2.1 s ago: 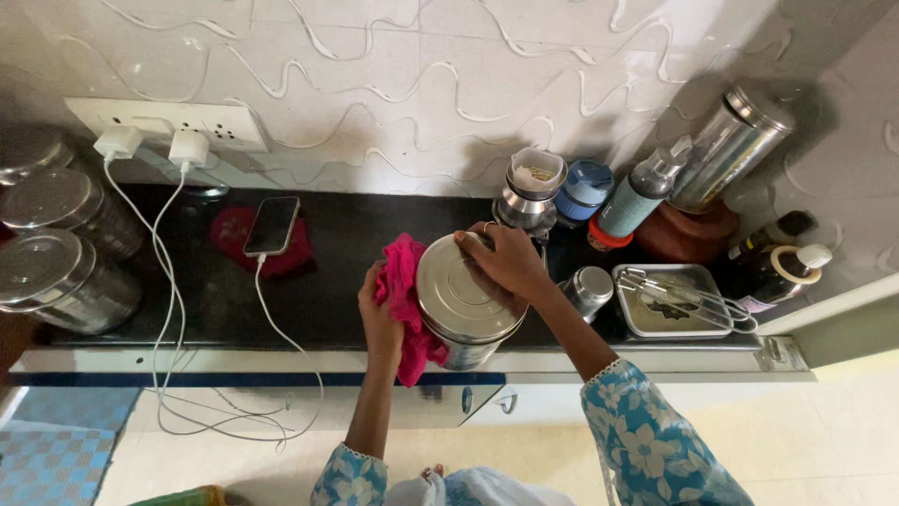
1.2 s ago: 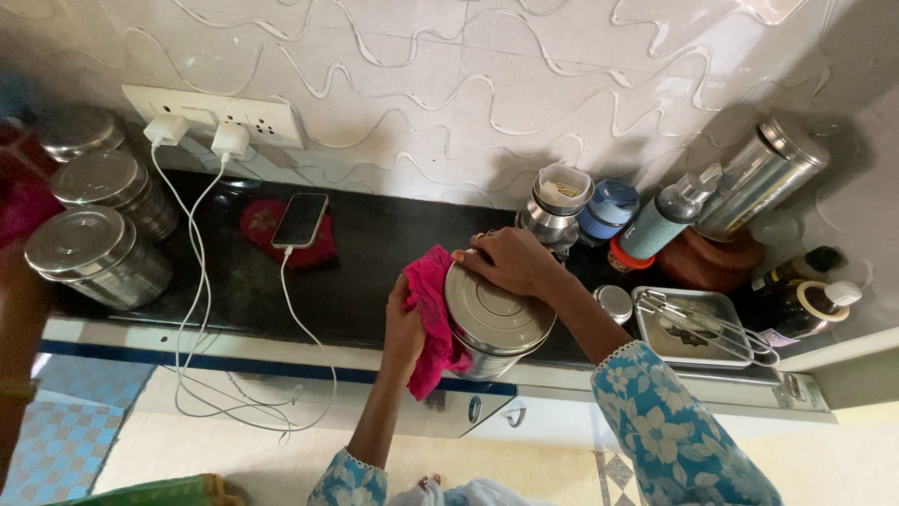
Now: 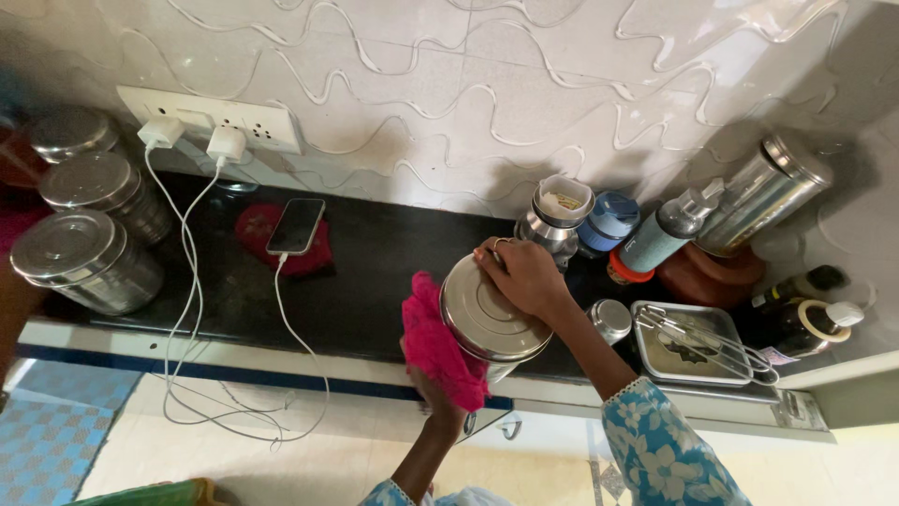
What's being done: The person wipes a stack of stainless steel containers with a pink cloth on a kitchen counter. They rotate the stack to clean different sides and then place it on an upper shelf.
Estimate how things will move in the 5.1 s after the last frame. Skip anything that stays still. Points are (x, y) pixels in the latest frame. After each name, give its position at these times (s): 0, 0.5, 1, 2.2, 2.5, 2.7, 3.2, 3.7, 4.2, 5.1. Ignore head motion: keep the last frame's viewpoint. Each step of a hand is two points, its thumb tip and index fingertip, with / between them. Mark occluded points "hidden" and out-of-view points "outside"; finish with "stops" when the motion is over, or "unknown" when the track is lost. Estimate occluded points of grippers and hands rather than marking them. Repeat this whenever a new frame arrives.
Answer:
large stainless steel lidded container: (494, 315) (505, 314) (506, 313) (486, 294) (485, 313) (487, 306) (498, 315) (505, 313) (520, 320) (505, 327)
pink cloth: (440, 347) (456, 308) (455, 288) (463, 282) (449, 268) (445, 274) (421, 306) (421, 317) (461, 295) (435, 346)
left hand: (455, 352)/(437, 326) (459, 341)/(439, 311) (475, 289)/(455, 261) (535, 331)/(523, 298) (500, 288)/(487, 243) (457, 256)/(458, 243) (444, 317)/(434, 288) (449, 318)/(442, 295) (492, 302)/(489, 275) (441, 333)/(434, 311)
right hand: (478, 254)/(481, 254) (480, 251)/(484, 252) (529, 211)/(501, 234) (510, 214)/(511, 238) (503, 219)/(512, 245) (505, 218)/(503, 229) (471, 258)/(481, 248) (497, 258)/(513, 238) (546, 229)/(529, 245) (496, 263)/(509, 268)

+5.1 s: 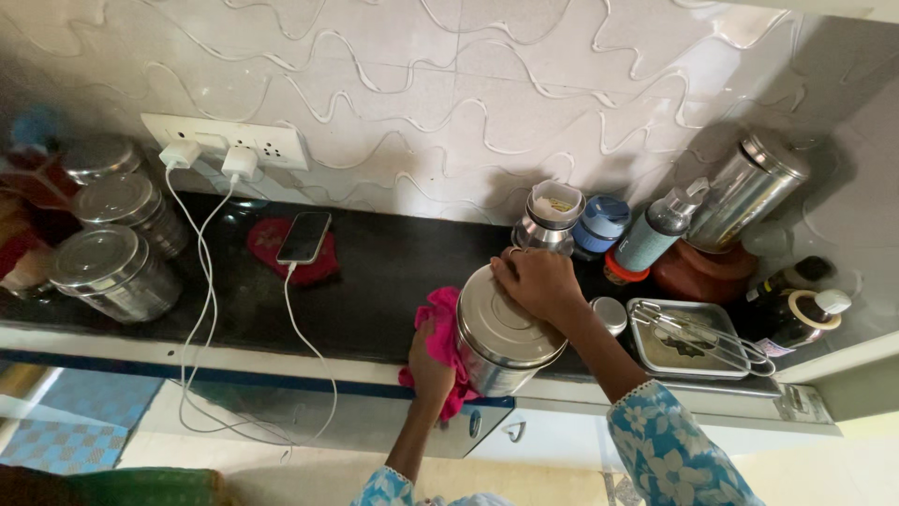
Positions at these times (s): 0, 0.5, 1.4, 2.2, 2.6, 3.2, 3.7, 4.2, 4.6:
large stainless steel lidded container: (506, 326) (522, 341) (517, 341) (497, 336) (502, 323) (492, 296) (533, 282) (515, 295) (494, 280)
pink cloth: (441, 349) (474, 325) (462, 306) (425, 355) (441, 352) (446, 378) (499, 278) (526, 275) (548, 271)
left hand: (446, 337)/(439, 315) (465, 310)/(454, 294) (499, 290)/(480, 268) (446, 351)/(429, 326) (480, 365)/(470, 330) (439, 374)/(430, 343) (497, 280)/(471, 232) (533, 298)/(519, 262) (567, 319)/(556, 281)
right hand: (496, 264)/(509, 269) (495, 265)/(518, 276) (536, 243)/(526, 275) (500, 252)/(518, 280) (488, 267)/(486, 264) (536, 255)/(524, 226) (545, 261)/(523, 248) (528, 279)/(517, 268) (548, 258)/(518, 249)

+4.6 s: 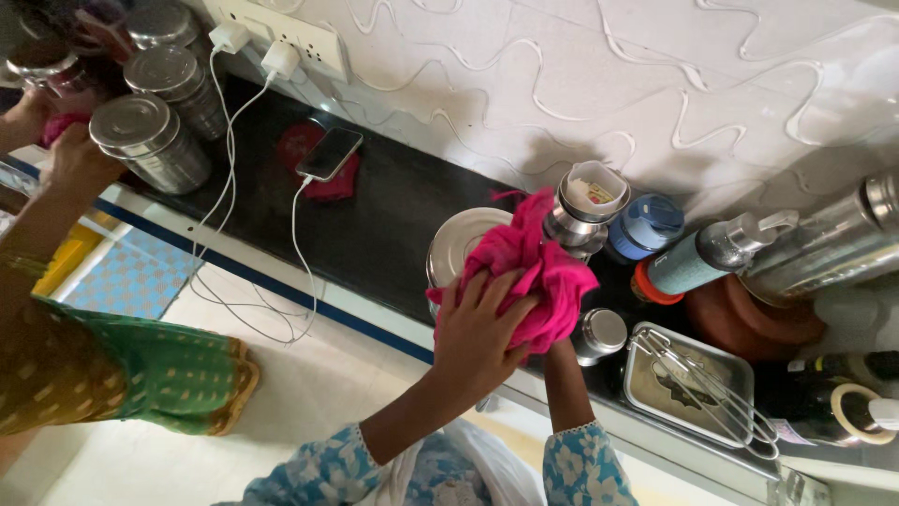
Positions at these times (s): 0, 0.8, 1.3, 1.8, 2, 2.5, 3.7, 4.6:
large stainless steel lidded container: (471, 267) (468, 277) (468, 275) (469, 274) (474, 297) (487, 287) (474, 275) (473, 250)
pink cloth: (523, 278) (482, 296) (484, 312) (484, 288) (444, 248) (455, 284) (433, 266) (456, 273)
left hand: (524, 338)/(526, 293) (460, 357)/(478, 306) (464, 300)/(472, 250) (508, 347)/(501, 301) (464, 262)/(453, 230) (466, 321)/(458, 283) (458, 301)/(453, 241) (498, 310)/(492, 277)
right hand: (552, 259)/(525, 238) (534, 261)/(514, 231) (545, 273)/(523, 243) (541, 269)/(521, 240) (538, 265)/(512, 237) (538, 268)/(515, 242) (563, 251)/(542, 235) (553, 232)/(527, 216)

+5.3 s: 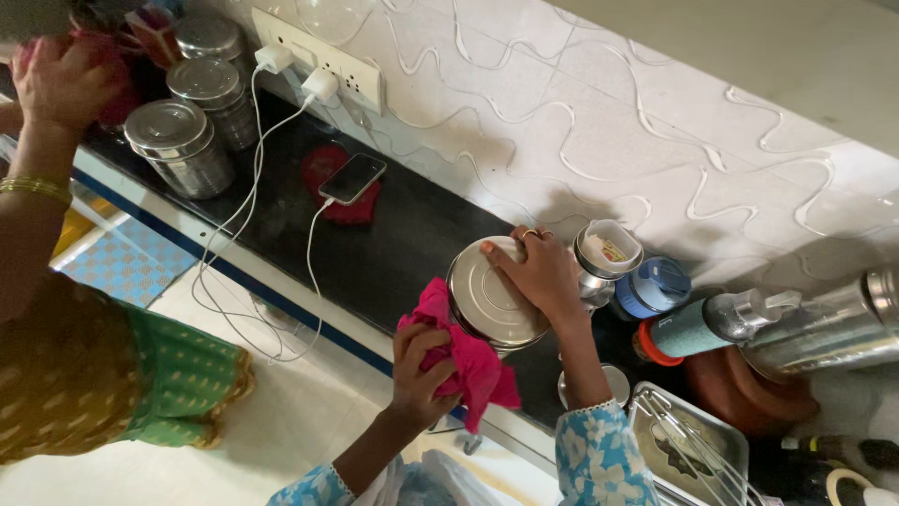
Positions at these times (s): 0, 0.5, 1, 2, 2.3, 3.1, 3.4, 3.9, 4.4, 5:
large stainless steel lidded container: (494, 298) (489, 298) (495, 299) (504, 309) (523, 334) (534, 400) (521, 391) (520, 390) (488, 399) (496, 396)
pink cloth: (458, 351) (450, 370) (433, 325) (466, 414) (411, 328) (480, 345) (440, 345) (438, 351) (418, 376) (431, 354)
left hand: (468, 387)/(455, 365) (450, 399)/(460, 381) (449, 321)/(437, 299) (488, 395)/(479, 367) (397, 294)/(399, 290) (536, 376)/(559, 356) (461, 301)/(470, 298) (452, 310)/(459, 305) (420, 334)/(448, 345) (437, 318)/(453, 316)
right hand: (485, 248)/(512, 237) (489, 245)/(517, 246) (492, 247)/(518, 246) (522, 257)/(541, 256) (564, 282)/(567, 278) (579, 360)/(577, 343) (577, 370)/(579, 334) (599, 352)/(573, 351) (558, 363)/(546, 345) (578, 345)/(551, 346)

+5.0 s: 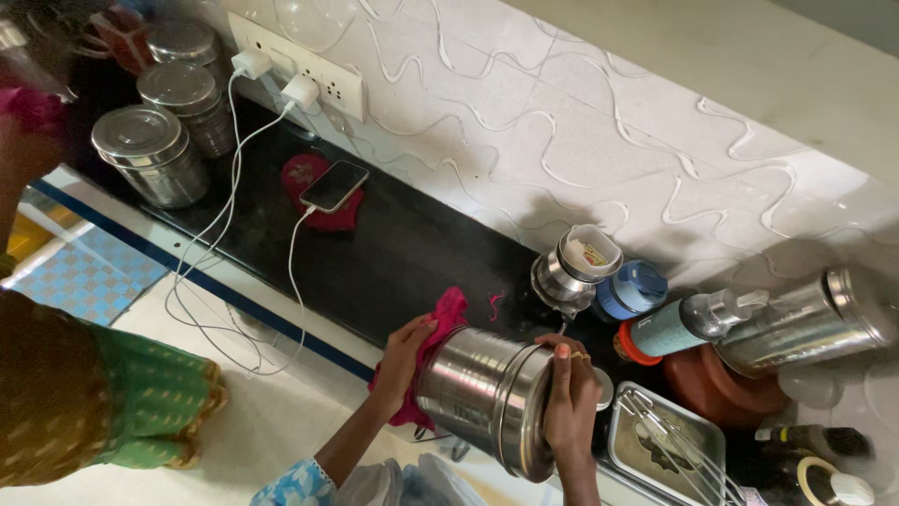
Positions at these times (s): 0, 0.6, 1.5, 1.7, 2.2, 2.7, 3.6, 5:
large stainless steel lidded container: (492, 396) (510, 377) (519, 374) (511, 375) (510, 390) (478, 413) (504, 379) (509, 312)
pink cloth: (421, 358) (444, 340) (464, 352) (432, 353) (434, 352) (423, 375) (414, 345) (489, 333)
left hand: (427, 322)/(442, 319) (480, 355)/(489, 328) (476, 376)/(466, 340) (446, 320)/(449, 301) (470, 326)/(476, 303) (421, 347)/(456, 365) (404, 316)/(416, 308) (515, 355)/(504, 341)
right hand: (568, 343)/(542, 345) (564, 307)/(549, 319) (559, 305)/(544, 316) (578, 318)/(557, 324) (589, 343)/(564, 343) (528, 402)/(528, 378) (540, 360)/(541, 334) (499, 274)/(489, 274)

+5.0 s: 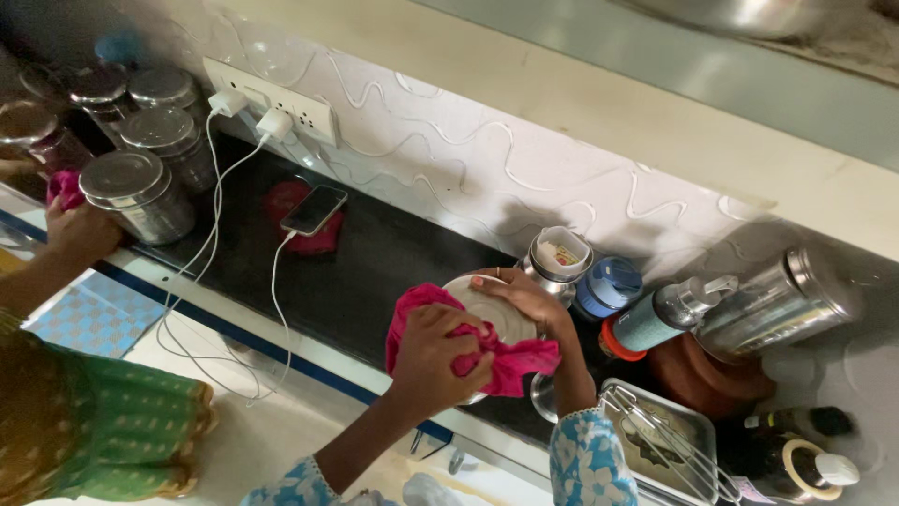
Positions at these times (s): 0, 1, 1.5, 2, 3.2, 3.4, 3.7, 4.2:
large stainless steel lidded container: (492, 323) (495, 334) (477, 325) (462, 318) (458, 323) (470, 320) (473, 324) (481, 317)
pink cloth: (461, 344) (449, 332) (498, 368) (478, 353) (493, 341) (483, 353) (416, 343) (460, 341)
left hand: (489, 363)/(476, 351) (505, 333)/(491, 303) (510, 321)/(503, 288) (505, 385)/(509, 353) (531, 385)/(531, 330) (502, 411)/(508, 358) (421, 310)/(420, 297) (480, 358)/(460, 332)
right hand: (477, 287)/(470, 288) (486, 266)/(472, 280) (500, 293)/(484, 275) (492, 273)/(474, 269) (513, 256)/(480, 270) (520, 279)/(496, 282) (505, 297)/(519, 268) (470, 275)/(486, 259)

